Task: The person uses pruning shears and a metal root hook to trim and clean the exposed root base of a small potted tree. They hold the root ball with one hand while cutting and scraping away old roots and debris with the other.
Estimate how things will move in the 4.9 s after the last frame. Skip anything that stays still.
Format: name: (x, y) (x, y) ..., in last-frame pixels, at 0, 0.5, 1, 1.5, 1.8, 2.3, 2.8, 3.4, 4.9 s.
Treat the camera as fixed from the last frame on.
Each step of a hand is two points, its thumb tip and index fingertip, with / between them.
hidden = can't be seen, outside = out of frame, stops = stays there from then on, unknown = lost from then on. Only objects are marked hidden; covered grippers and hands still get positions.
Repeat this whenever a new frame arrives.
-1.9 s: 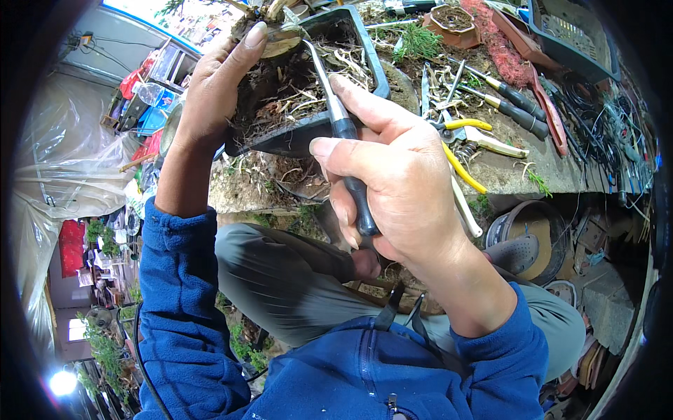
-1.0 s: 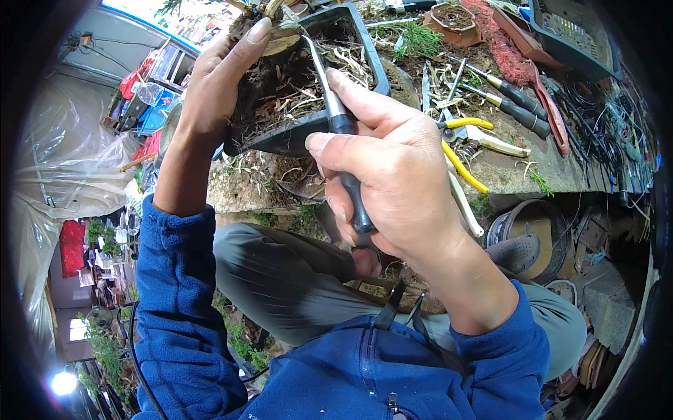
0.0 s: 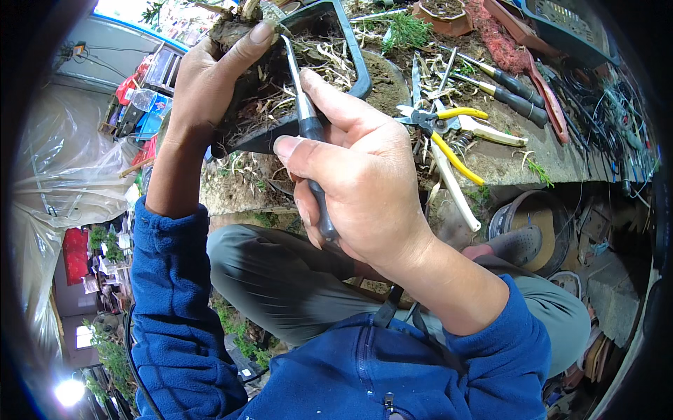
black-handled metal root hook: (309, 123) (310, 122) (309, 122) (317, 121) (319, 126) (316, 126) (337, 125) (329, 116) (422, 57)
left hand: (268, 28)/(268, 34) (267, 29)/(268, 34) (268, 29)/(267, 36) (281, 36)/(274, 39) (276, 36)/(271, 39) (248, 28)/(257, 38) (253, 38)/(265, 39) (278, 36)/(272, 36) (296, 240)/(264, 202)
right hand: (289, 144)/(287, 90) (289, 144)/(291, 89) (288, 143)/(285, 88) (290, 149)/(295, 84) (294, 160)/(294, 92) (289, 149)/(297, 88) (323, 149)/(297, 92) (310, 134)/(304, 81) (430, 87)/(404, 35)

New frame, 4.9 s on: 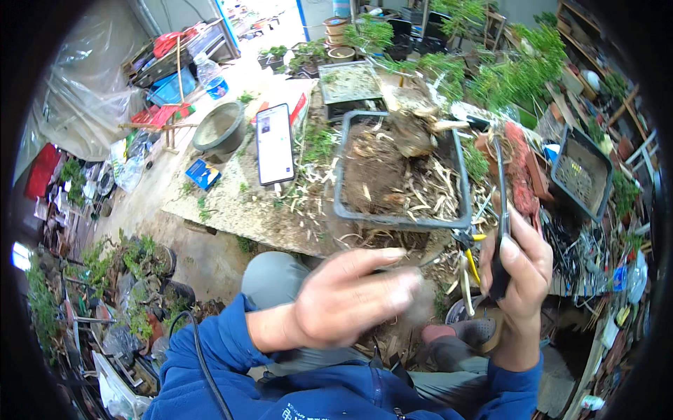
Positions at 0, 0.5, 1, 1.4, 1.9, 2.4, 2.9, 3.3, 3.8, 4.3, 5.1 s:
black-handled metal root hook: (504, 223) (437, 314) (524, 272) (533, 175) (511, 159) (506, 178) (510, 157) (507, 176) (510, 153) (517, 168) (511, 166)
left hand: (377, 300)/(397, 275) (383, 285)/(391, 285) (433, 263)/(440, 263) (407, 178)/(374, 90) (420, 159)/(405, 112) (425, 160)/(402, 119) (422, 159)/(400, 115) (425, 156)/(399, 119) (423, 166)/(399, 113) (430, 158)/(401, 116) (429, 159)/(404, 117)
right hand: (505, 246)/(496, 197) (457, 337)/(459, 298) (497, 294)/(478, 251) (495, 168)/(497, 165) (468, 160)/(472, 155) (468, 166)/(472, 161) (473, 150)/(472, 152) (474, 162)/(477, 159) (475, 150)/(474, 152) (480, 154)/(477, 154) (468, 152)/(473, 149)

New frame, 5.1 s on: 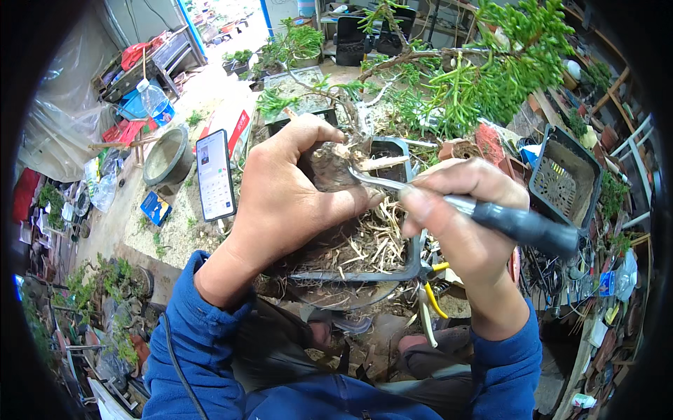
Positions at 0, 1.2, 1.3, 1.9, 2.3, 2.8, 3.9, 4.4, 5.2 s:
black-handled metal root hook: (470, 209) (459, 148) (460, 148) (468, 214) (479, 240) (463, 207) (457, 195) (455, 228) (451, 237)
left hand: (369, 194)/(338, 142) (368, 199)/(343, 140) (367, 198)/(342, 141) (369, 199)/(342, 139) (366, 201)/(341, 140) (355, 207)/(340, 136) stops
right hand: (411, 193)/(418, 188) (410, 151)/(403, 156) (408, 156)/(402, 159) (426, 194)/(426, 191) (439, 210)/(440, 205) (428, 197)/(423, 192) (422, 190)/(418, 189) (403, 213)/(413, 203) (398, 219)/(406, 215)

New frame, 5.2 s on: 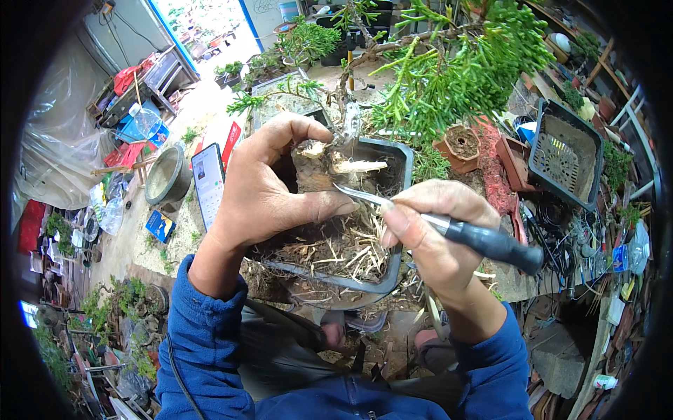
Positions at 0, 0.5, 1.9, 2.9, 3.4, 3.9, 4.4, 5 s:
black-handled metal root hook: (444, 226) (497, 214) (464, 212) (399, 195) (447, 198) (466, 243) (449, 203) (459, 221)
left hand: (347, 204)/(326, 138) (344, 203)/(326, 136) (337, 203)/(325, 127) (348, 202)/(326, 134) (347, 206)/(331, 137) (290, 196)/(314, 129) (344, 216)/(300, 98) (344, 206)/(268, 90)
right hand: (387, 212)/(394, 207) (456, 191)/(463, 185) (430, 188)/(422, 180) (367, 172)/(364, 157) (407, 173)/(419, 142) (472, 208)/(416, 217) (436, 170)/(397, 183) (436, 190)/(413, 198)

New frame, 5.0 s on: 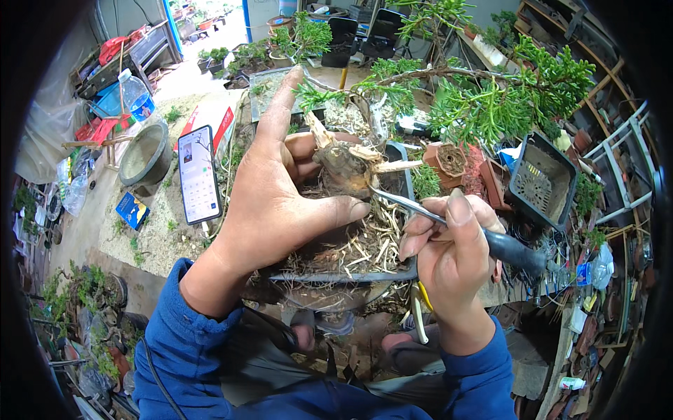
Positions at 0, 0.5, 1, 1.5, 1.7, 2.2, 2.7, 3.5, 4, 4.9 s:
black-handled metal root hook: (468, 231) (462, 237) (451, 243) (422, 200) (413, 199) (425, 197) (441, 176) (459, 244) (473, 227) (474, 214)
left hand: (366, 208)/(297, 78) (369, 206)/(295, 90) (364, 202)/(304, 91) (364, 202)/(302, 87) (365, 202)/(304, 87) (365, 202)/(297, 86) (361, 204)/(297, 86) (366, 202)/(296, 74) (373, 191)/(304, 97) (371, 185)/(340, 129)
right hand: (451, 202)/(428, 207) (441, 212)/(423, 212) (440, 208)/(424, 212) (381, 180)/(385, 164) (378, 181)/(382, 172) (383, 176)/(384, 167) (402, 160)/(401, 156) (426, 234)/(431, 224) (434, 231)/(437, 219) (435, 223)/(440, 210)

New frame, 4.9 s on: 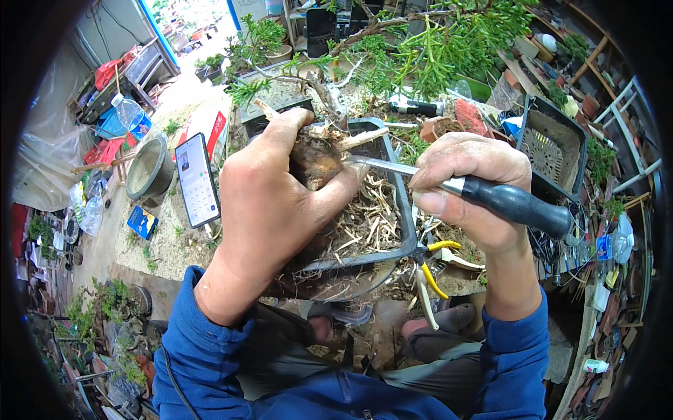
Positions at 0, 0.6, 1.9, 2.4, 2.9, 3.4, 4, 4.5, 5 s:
black-handled metal root hook: (461, 187) (467, 193) (439, 240) (426, 258) (418, 263) (420, 261) (442, 249) (426, 258) (455, 254)
left hand: (352, 168)/(311, 116) (351, 184)/(309, 112) (346, 178)/(315, 114) (339, 173)/(312, 114) (338, 176)/(309, 116) (343, 175)/(307, 117) (340, 182)/(309, 117) (345, 173)/(308, 117) (338, 203)/(311, 111)
right hand: (419, 201)/(420, 186) (434, 214)/(430, 193) (396, 234)/(401, 221) (389, 242)/(392, 231) (381, 245)/(384, 234) (381, 246)/(387, 234) (395, 244)/(400, 229) (385, 246)/(393, 233) (406, 244)/(411, 227)

